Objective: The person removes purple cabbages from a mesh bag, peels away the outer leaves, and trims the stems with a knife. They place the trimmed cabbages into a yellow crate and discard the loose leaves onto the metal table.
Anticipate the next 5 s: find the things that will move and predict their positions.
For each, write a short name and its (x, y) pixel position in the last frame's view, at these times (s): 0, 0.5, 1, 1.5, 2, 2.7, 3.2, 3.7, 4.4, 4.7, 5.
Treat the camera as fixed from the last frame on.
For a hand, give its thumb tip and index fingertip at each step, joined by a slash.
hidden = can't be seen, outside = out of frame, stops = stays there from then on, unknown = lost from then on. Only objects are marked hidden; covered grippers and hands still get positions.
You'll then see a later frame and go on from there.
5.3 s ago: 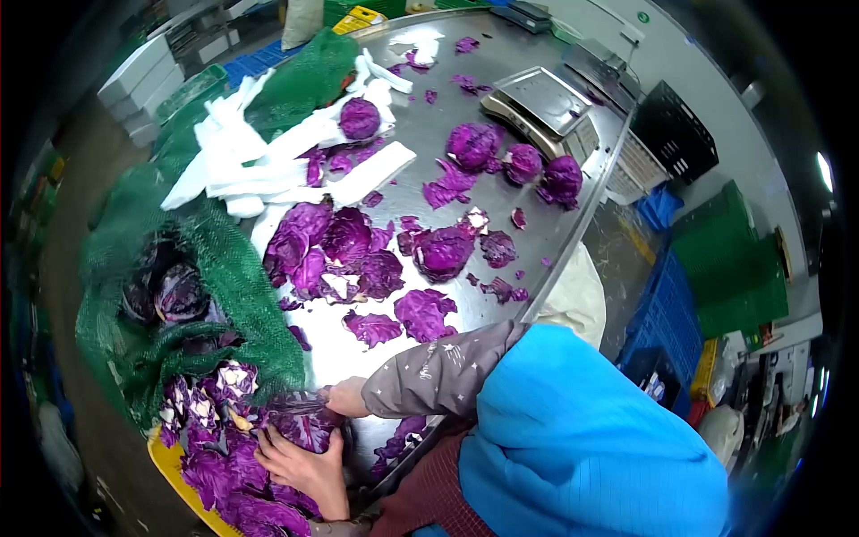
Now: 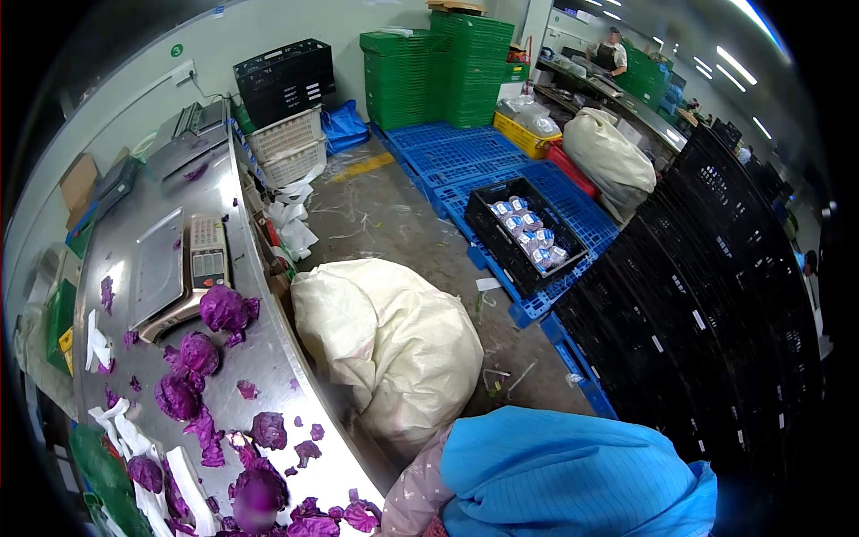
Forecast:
small knife: hidden hidden hidden outside outside outside outside outside (317, 535) outside outside

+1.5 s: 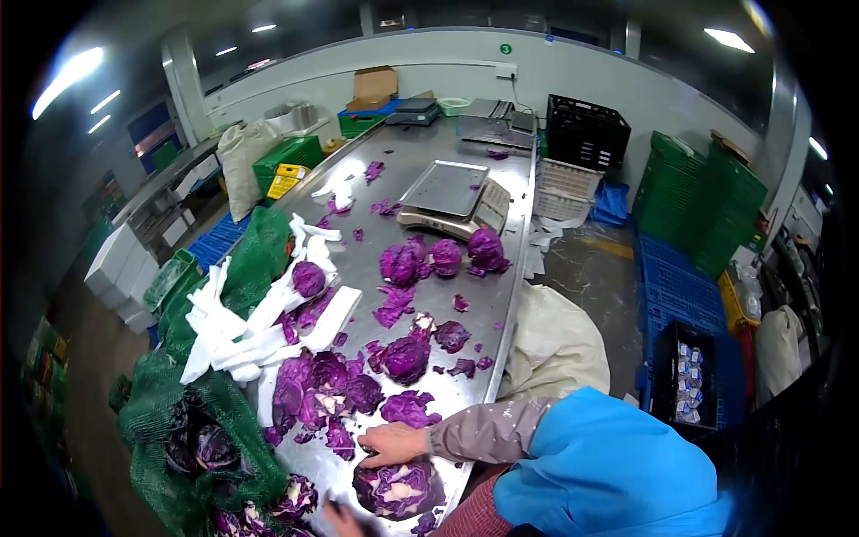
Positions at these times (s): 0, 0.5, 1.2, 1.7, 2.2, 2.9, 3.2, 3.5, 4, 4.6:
purple cabbage head: (399, 486) (389, 480) (375, 499) (382, 491) (379, 492) (393, 476) (354, 494) (363, 493) (363, 480) (362, 465)
small knife: (346, 447) (368, 420) (368, 470) (359, 431) (386, 477) (398, 421) (390, 455) (394, 437) (364, 461) (337, 437)
left hand: (354, 510)/(317, 499) (381, 506)/(337, 487) (383, 500)/(339, 483) (389, 498)/(344, 485) (388, 499)/(342, 487) (405, 489)/(367, 473) (355, 506)/(313, 496) (382, 511)/(324, 492) (390, 491)/(332, 475) (381, 470)/(334, 451)
right hand: (363, 466)/(368, 447) (378, 444)/(392, 429) (394, 482)/(368, 469) (376, 443)/(374, 432) (409, 487)/(389, 470) (413, 444)/(410, 421) (407, 468)/(403, 449) (417, 442)/(409, 433) (394, 474)/(366, 462) (354, 438)/(339, 429)

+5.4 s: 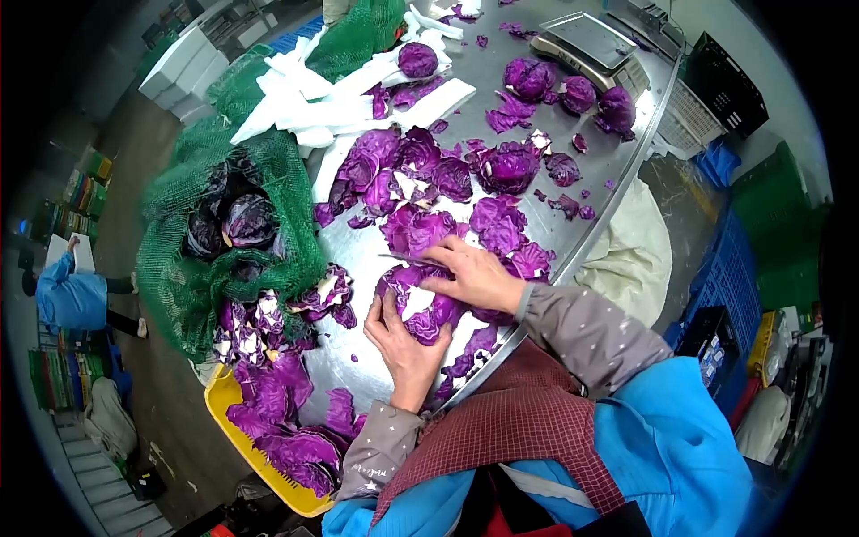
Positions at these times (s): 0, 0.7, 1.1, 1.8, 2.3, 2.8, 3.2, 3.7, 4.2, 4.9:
purple cabbage head: (420, 301) (388, 305) (407, 282) (434, 262) (437, 244) (446, 258) (438, 258) (449, 245) (430, 273) (428, 254)
small knife: (409, 259) (459, 259) (446, 221) (478, 226) (453, 218) (473, 206) (468, 217) (439, 208) (437, 188) (468, 244)
large purple cabbage leaf: hidden (468, 308) (456, 322) (456, 322) (456, 322) (409, 339) (354, 327) stops
left hand: (442, 326)/(387, 288) (383, 314)/(332, 297) (415, 291)/(391, 250) (437, 295)/(401, 231) (459, 262)/(408, 221) (444, 284)/(426, 225) (455, 288)/(415, 234) (466, 269)/(429, 218) (445, 302)/(394, 261) (435, 267)/(412, 228)
right hand: (428, 288)/(425, 252) (466, 290)/(471, 266) (448, 266)/(455, 237) (454, 252)/(461, 232) (464, 244)/(451, 219) (478, 230)/(480, 207) (487, 246)/(476, 215) (472, 231)/(451, 206) (449, 211)/(451, 188) (456, 270)/(468, 242)

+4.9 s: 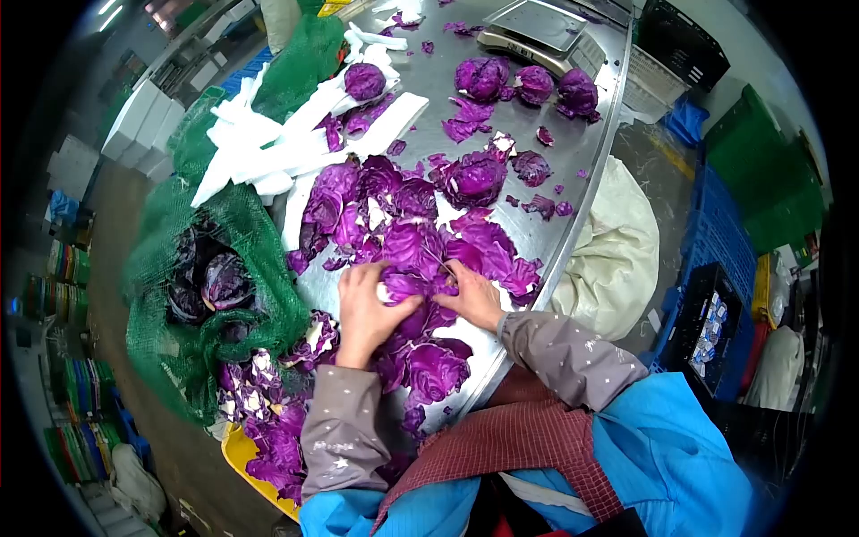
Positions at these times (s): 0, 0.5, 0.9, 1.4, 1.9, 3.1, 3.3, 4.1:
purple cabbage head: (407, 289) (376, 341) (392, 366) (400, 359) (400, 353) (393, 312) (392, 309) (390, 319)
small knife: (446, 268) (385, 281) (380, 290) (362, 306) (397, 307) (399, 295) (376, 284) hidden
left hand: (415, 303)/(385, 266) (408, 359)/(355, 333) (427, 387)/(396, 368) (435, 383)/(413, 363) (426, 383)/(371, 378) (423, 322)/(353, 297) (418, 317)/(352, 291) (420, 333)/(349, 316)
right hand: (438, 298)/(445, 266) (400, 307)/(399, 277) (395, 313)/(391, 292) (362, 310)/(378, 296) (399, 332)/(405, 320) (441, 312)/(405, 290) (421, 302)/(388, 279) (403, 267)/(402, 230)

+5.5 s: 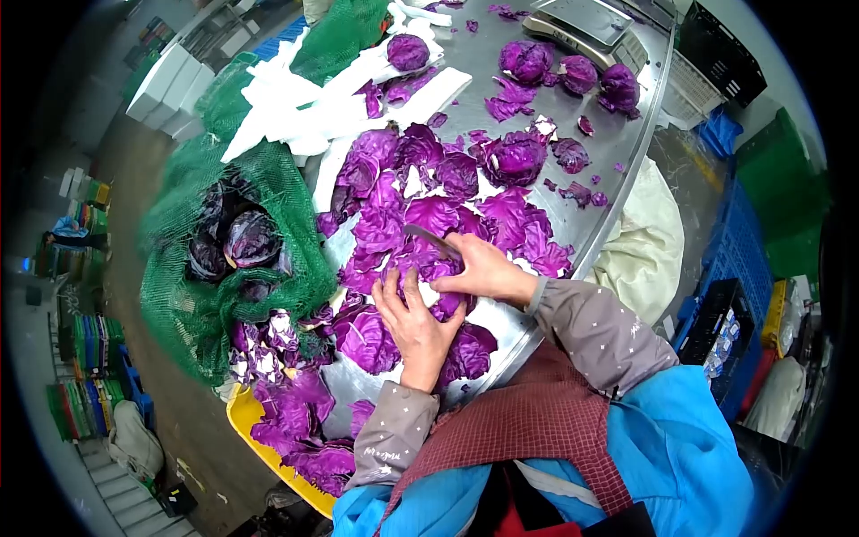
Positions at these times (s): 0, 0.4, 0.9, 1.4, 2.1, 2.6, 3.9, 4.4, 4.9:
purple cabbage head: (427, 287) (421, 289) (413, 290) (403, 306) (396, 324) (400, 317) (419, 351) (414, 315) (407, 303)
small knife: (435, 242) (490, 229) hidden hidden hidden hidden (422, 296) (441, 280) (411, 277)
left hand: (456, 307)/(412, 269) (445, 308)/(393, 276) (444, 310)/(389, 277) (430, 327)/(365, 299) (422, 344)/(374, 304) (427, 337)/(379, 302) (429, 381)/(411, 365) (437, 344)/(377, 310) (434, 314)/(374, 291)
right hand: (438, 284)/(447, 247) (488, 258)/(488, 233) (460, 259)/(453, 238) (453, 254)/(446, 223) (438, 280)/(422, 229) (429, 287)/(418, 253) (427, 329)/(419, 310) (451, 315)/(440, 281) (446, 307)/(417, 278)

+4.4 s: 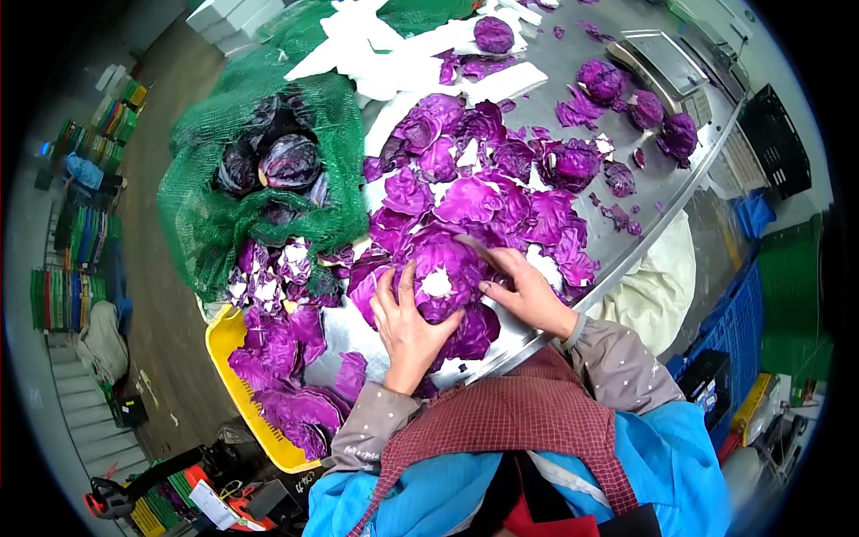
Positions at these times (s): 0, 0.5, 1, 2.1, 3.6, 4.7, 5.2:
purple cabbage head: (443, 278) (439, 264) (441, 267) (429, 296) (422, 303) (412, 330) (407, 318)
small knife: (481, 251) (451, 240) (474, 224) (501, 210) (428, 276) (407, 301) (489, 253)
left hand: (454, 314)/(408, 262) (460, 283)/(411, 242) (461, 291)/(410, 251) (394, 295)/(392, 276) (446, 323)/(390, 276) (440, 346)/(378, 312) (430, 333)/(368, 306)
right hand: (481, 287)/(479, 252) (474, 279)/(458, 242) (496, 253)/(491, 223) (494, 252)/(492, 237) (473, 303)/(444, 272) (439, 325)/(429, 295) (491, 292)/(496, 283)

